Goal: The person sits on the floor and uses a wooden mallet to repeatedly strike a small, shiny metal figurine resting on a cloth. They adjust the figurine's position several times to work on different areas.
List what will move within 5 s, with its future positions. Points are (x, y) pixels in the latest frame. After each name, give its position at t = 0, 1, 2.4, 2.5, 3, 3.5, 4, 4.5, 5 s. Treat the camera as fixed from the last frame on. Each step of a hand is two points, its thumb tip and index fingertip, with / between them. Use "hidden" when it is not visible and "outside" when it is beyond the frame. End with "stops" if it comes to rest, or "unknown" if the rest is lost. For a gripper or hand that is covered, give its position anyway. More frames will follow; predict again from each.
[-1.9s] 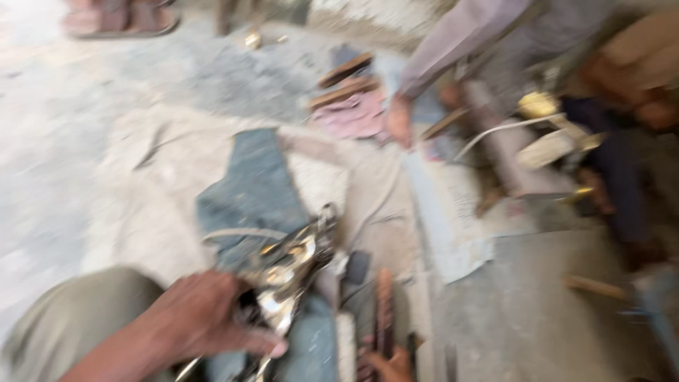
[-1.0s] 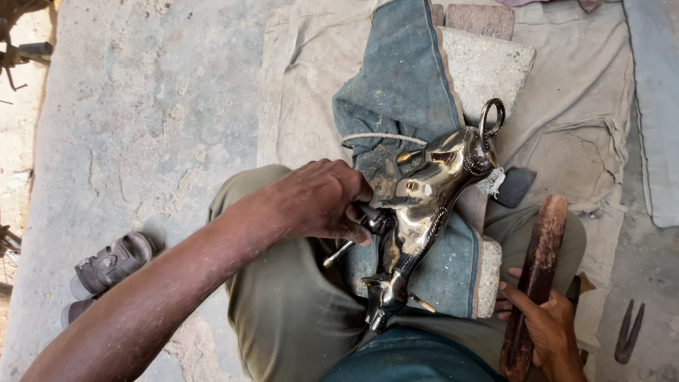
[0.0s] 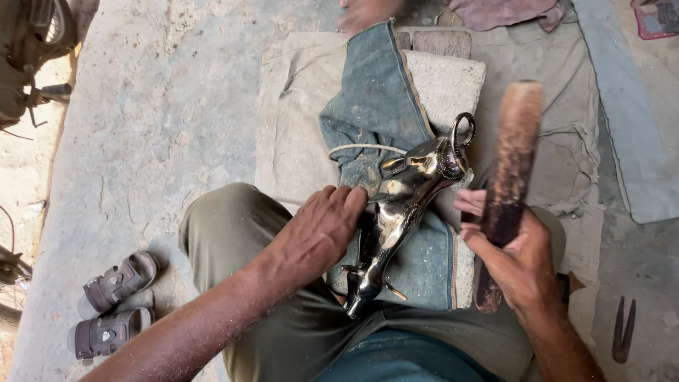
shiny brass cow figurine: (403, 202) (428, 189) stops
wooden mallet stick: (507, 193) (526, 241) (620, 201) (521, 222) (517, 237) (519, 235) (512, 238) (520, 232) (635, 244)
small metal punch: (388, 220) (382, 204) (439, 200) (438, 198) (437, 208) (435, 219) (432, 220) (429, 221) (412, 222)
left hand: (336, 219)/(352, 199) (413, 222)/(420, 198) (424, 222)/(439, 188) (423, 222)/(437, 187) (413, 230)/(421, 202) (416, 235)/(437, 206) (411, 242)/(422, 212) (413, 244)/(424, 216) (407, 244)/(416, 215)
right hand: (463, 232)/(472, 196) (512, 287)/(509, 228) (548, 264)/(557, 227) (553, 274)/(555, 236) (563, 276)/(573, 235) (557, 277)/(568, 236) (555, 282)/(560, 248) (553, 271)/(562, 246) (556, 270)/(574, 267)

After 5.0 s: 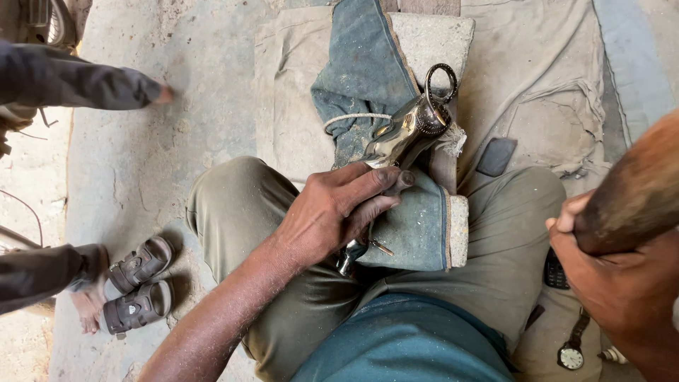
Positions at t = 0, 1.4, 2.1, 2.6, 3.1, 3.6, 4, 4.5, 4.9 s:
wooden mallet stick: (631, 196) (610, 195) (554, 212) (606, 207) (523, 215) (498, 214) (500, 224) (500, 200) (519, 177)
small metal punch: (398, 184) (413, 196) (406, 205) (404, 212) (409, 211) (394, 202) (396, 217) (396, 198) (356, 210)
left hand: (394, 206)/(401, 176) (386, 216)/(409, 184) (379, 223)/(407, 189) (380, 226)/(397, 196) (379, 224)/(405, 193) (383, 225)/(395, 194) (377, 229)/(399, 199) (384, 224)/(391, 193) (381, 218)/(388, 187)
right hand: (551, 229)/(569, 225) (528, 243)/(549, 229) (550, 243)/(562, 223) (538, 244)/(550, 208) (543, 239)/(548, 223) (550, 251)/(552, 212) (550, 247)/(560, 211) (547, 246)/(551, 214) (555, 228)/(551, 191)

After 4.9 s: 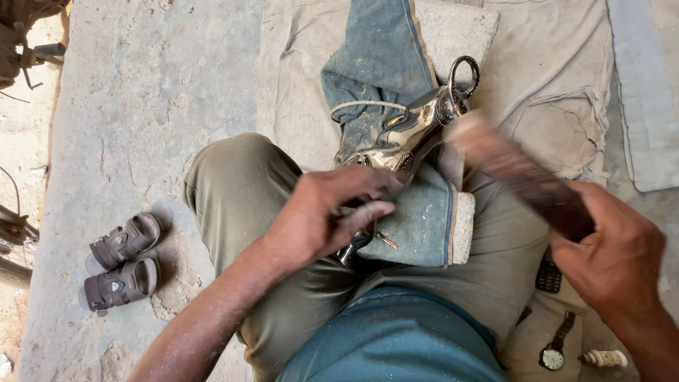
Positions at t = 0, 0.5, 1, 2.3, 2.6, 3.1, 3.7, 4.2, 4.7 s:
shiny brass cow figurine: (399, 146) (399, 146) (399, 146) (441, 183) (420, 170) (387, 160) (377, 152) stops
wooden mallet stick: (525, 178) (524, 224) (510, 230) (529, 180) (511, 154) (546, 196) (633, 228) (584, 199) (593, 206)
small metal punch: (366, 199) (372, 183) (400, 206) (405, 175) (365, 201) (376, 172) (425, 197) (439, 199) (434, 194)
left hand: (391, 209)/(401, 178) (377, 210)/(379, 179) (387, 223)/(407, 197) (420, 215)/(425, 163) (398, 230)/(385, 169) (358, 192)/(380, 161) (419, 220)/(426, 189) (421, 222)/(435, 189) (419, 217)/(436, 179)
right hand: (556, 231)/(556, 195) (494, 267)/(503, 237) (482, 285)/(495, 257) (469, 234)/(489, 195) (450, 232)/(465, 184) (491, 247)/(506, 210) (538, 291)/(556, 263) (600, 258)/(611, 223) (593, 254)/(604, 211)

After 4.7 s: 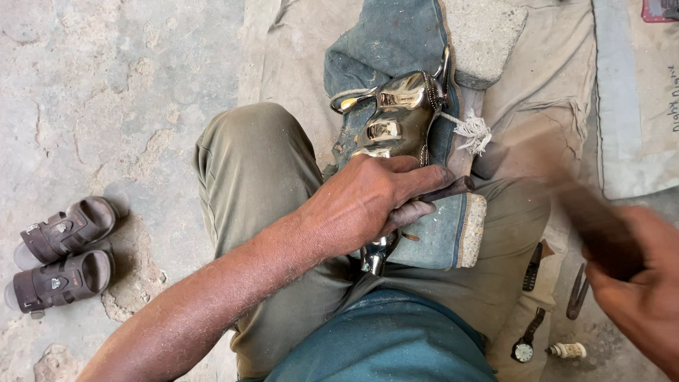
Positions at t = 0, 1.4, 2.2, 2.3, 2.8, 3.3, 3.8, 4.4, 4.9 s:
wooden mallet stick: (578, 207) (642, 200) (543, 203) (628, 181) (604, 188) (560, 218) outside (637, 217) outside
small metal punch: (446, 190) (446, 194) (427, 189) (426, 188) (426, 192) (428, 203) (441, 205) (442, 205) (436, 210)
left hand: (428, 213)/(448, 174) (433, 215)/(452, 176) (417, 214)/(428, 176) (417, 214)/(432, 173) (416, 215)/(431, 177) (419, 223)/(436, 189) (425, 227)/(450, 193) (424, 228)/(447, 194) (416, 230)/(439, 201)
right hand: (574, 251)/(588, 212) (582, 267)/(599, 242) (587, 257)/(584, 222) (582, 250)/(596, 217) (584, 234)/(590, 195) (604, 256)/(607, 220) (647, 264)/(671, 249) (671, 253)/outside (649, 246)/(669, 235)

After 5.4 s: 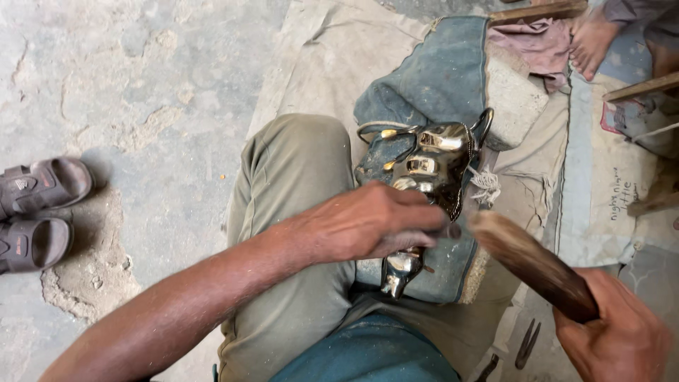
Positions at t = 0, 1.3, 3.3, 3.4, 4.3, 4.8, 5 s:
wooden mallet stick: (536, 267) (556, 289) hidden hidden (554, 332) (562, 287) (567, 333)
small metal punch: (443, 231) (446, 234) (432, 227) (439, 229) (441, 238) (447, 247) (447, 249)
left hand: (435, 247)/(447, 225) (420, 247)/(444, 229) (424, 244)/(452, 213) (427, 251)/(457, 224) (425, 257)/(449, 230) (430, 267)/(450, 236) (430, 270)/(451, 236)
right hand: (566, 310)/(575, 289) (506, 306)/(525, 285) unknown

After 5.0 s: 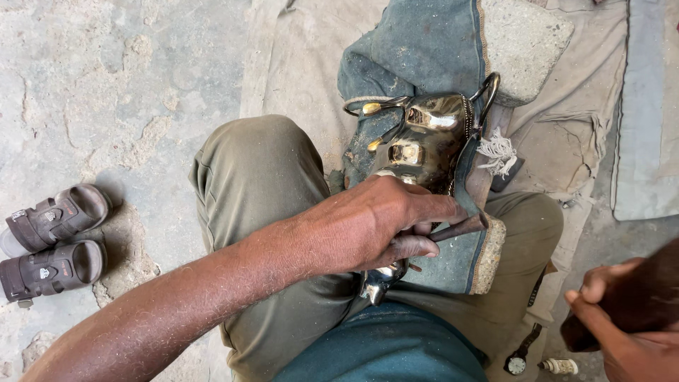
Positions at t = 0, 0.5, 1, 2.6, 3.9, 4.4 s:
wooden mallet stick: (631, 300) (642, 291) (587, 293) hidden outside outside
small metal punch: (456, 229) (456, 239) (460, 255) (490, 236) (475, 259) (462, 246)
left hand: (437, 256)/(461, 213) (435, 261)/(470, 228) (438, 273)/(479, 242) (460, 261)/(502, 226) (443, 255)/(491, 244) (436, 268)/(464, 231)
right hand: (574, 296)/(592, 291) (570, 310)/(593, 294) (592, 320)/(604, 306) unknown

